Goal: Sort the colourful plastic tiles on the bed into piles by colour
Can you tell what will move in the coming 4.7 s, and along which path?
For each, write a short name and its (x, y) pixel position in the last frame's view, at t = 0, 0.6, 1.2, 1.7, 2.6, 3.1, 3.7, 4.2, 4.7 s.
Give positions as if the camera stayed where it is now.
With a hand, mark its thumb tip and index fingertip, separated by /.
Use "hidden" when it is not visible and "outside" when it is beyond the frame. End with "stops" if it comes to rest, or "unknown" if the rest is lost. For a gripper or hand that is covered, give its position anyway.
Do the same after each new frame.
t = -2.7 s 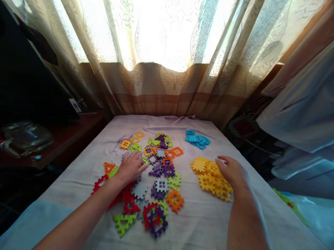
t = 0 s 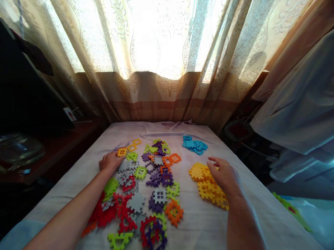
yellow window tile: (122, 152) (153, 167) (203, 170) hidden hidden hidden hidden hidden hidden
yellow frame tile: (131, 148) (131, 148) (131, 148) (132, 148) (183, 163) (195, 184) hidden hidden hidden
pile of yellow tiles: (210, 185) (210, 185) (210, 185) (210, 185) (210, 185) (210, 185) (221, 179) (228, 166) (224, 165)
left hand: (124, 155)/(118, 155) (150, 173)/(148, 163) (143, 170)/(144, 164) (127, 152)/(130, 150) (176, 170)/(181, 168) (189, 189)/(194, 180) (138, 207)/(143, 194) (131, 206)/(134, 193) (131, 205)/(133, 193)
right hand: (208, 162)/(207, 159) (167, 168)/(166, 161) (209, 165)/(204, 165) (213, 166)/(213, 165) (223, 157)/(223, 154) (217, 158)/(213, 155) (196, 180)/(193, 172) (204, 162)/(204, 158) (210, 181)/(220, 168)

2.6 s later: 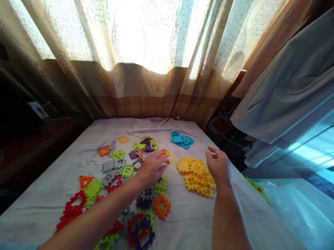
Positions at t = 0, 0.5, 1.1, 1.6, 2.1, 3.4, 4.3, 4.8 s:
yellow frame tile: (170, 158) (181, 178) hidden hidden hidden hidden hidden hidden
pile of yellow tiles: (197, 176) (197, 176) (204, 170) (211, 158) (207, 158) (203, 157) stops
pile of mixed-colour tiles: (125, 186) (125, 186) (125, 186) (125, 186) (125, 186) (123, 187) (126, 181) (127, 177)
left hand: (164, 166)/(168, 163) (176, 183)/(181, 174) (124, 208)/(129, 194) (116, 207)/(120, 194) (116, 207)/(119, 193) (137, 222)/(141, 206) (105, 202)/(101, 187) (82, 202)/(87, 191)
right hand: (207, 150)/(207, 148) (201, 151)/(198, 149) (182, 174)/(180, 166) (190, 156)/(190, 152) (195, 173)/(204, 160) (155, 201)/(154, 192) (148, 203)/(148, 190) (134, 218)/(123, 206)

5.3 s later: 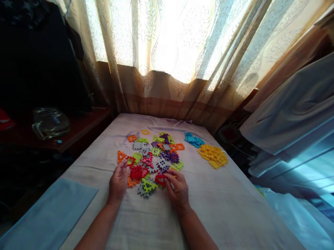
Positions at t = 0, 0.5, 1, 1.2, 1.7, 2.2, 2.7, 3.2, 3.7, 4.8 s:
red triangle tile: (161, 178) (192, 176) (191, 176) (189, 175) (192, 176) (192, 176) hidden hidden hidden hidden
red square frame tile: (164, 181) (164, 181) (164, 181) (164, 181) (164, 181) (161, 178) (189, 171) (192, 175) hidden (193, 175)
right hand: (167, 178)/(164, 174) (198, 176)/(196, 175) (194, 176)/(191, 173) (190, 177)/(187, 174) (171, 181)/(165, 175) (163, 186)/(161, 183) (195, 170)/(194, 169) (200, 172)/(199, 171) (184, 174)/(180, 170) (156, 167)/(157, 169)

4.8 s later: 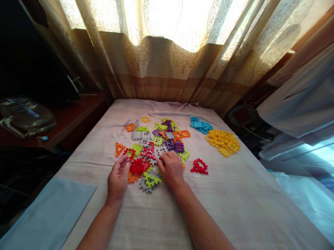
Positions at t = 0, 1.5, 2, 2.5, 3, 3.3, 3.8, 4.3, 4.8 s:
red square frame tile: hidden hidden (156, 159) (157, 157) (200, 163) hidden hidden hidden hidden
purple square tile: (178, 147) (178, 147) (178, 147) (178, 147) (178, 147) (196, 150) (188, 143) hidden hidden
right hand: (158, 159)/(158, 161) (164, 162)/(160, 156) (162, 159)/(160, 152) (158, 161)/(156, 160) (200, 163)/(199, 164) (194, 150)/(197, 145) (191, 143)/(190, 143) (163, 167)/(170, 152) (162, 146)/(166, 138)

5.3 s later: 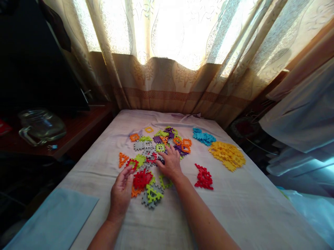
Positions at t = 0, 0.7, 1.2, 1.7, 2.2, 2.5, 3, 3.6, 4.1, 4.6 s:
red arch frame tile: (152, 158) (178, 164) (196, 169) (195, 170) (195, 170) hidden hidden hidden hidden hidden
red patterned square tile: (140, 181) (140, 181) (140, 181) (140, 181) (142, 182) (173, 165) (195, 173) (195, 173) (195, 173) hidden
solid red square tile: hidden hidden hidden hidden hidden (147, 177) (147, 177) (146, 177) (151, 171) (200, 169)
right hand: (158, 161)/(158, 154) (182, 161)/(179, 160) (202, 164)/(200, 164) (152, 183)/(150, 172) (144, 189)/(142, 175) (174, 169)/(175, 161) (199, 177)/(194, 168) (143, 188)/(144, 182) (157, 171)/(154, 172) (207, 165)/(203, 168)

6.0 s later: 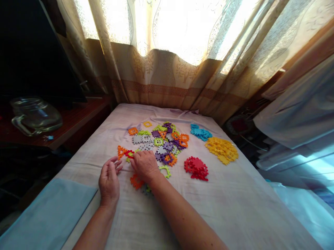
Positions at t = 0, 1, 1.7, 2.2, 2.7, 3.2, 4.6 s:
pile of red tiles: (196, 168) (201, 168) (238, 175) (248, 172) stops
left hand: (111, 161)/(116, 158) (118, 162)/(118, 158) (120, 162)/(118, 157) (121, 162)/(119, 157) (120, 163)/(118, 158) (147, 183)/(142, 163) (131, 162)/(133, 156)
right hand: (131, 159)/(134, 159) (179, 165)/(182, 162) (222, 172)/(220, 168) (231, 167)/(230, 162) (231, 165)/(230, 159) (231, 164)/(230, 158) (152, 183)/(150, 173)

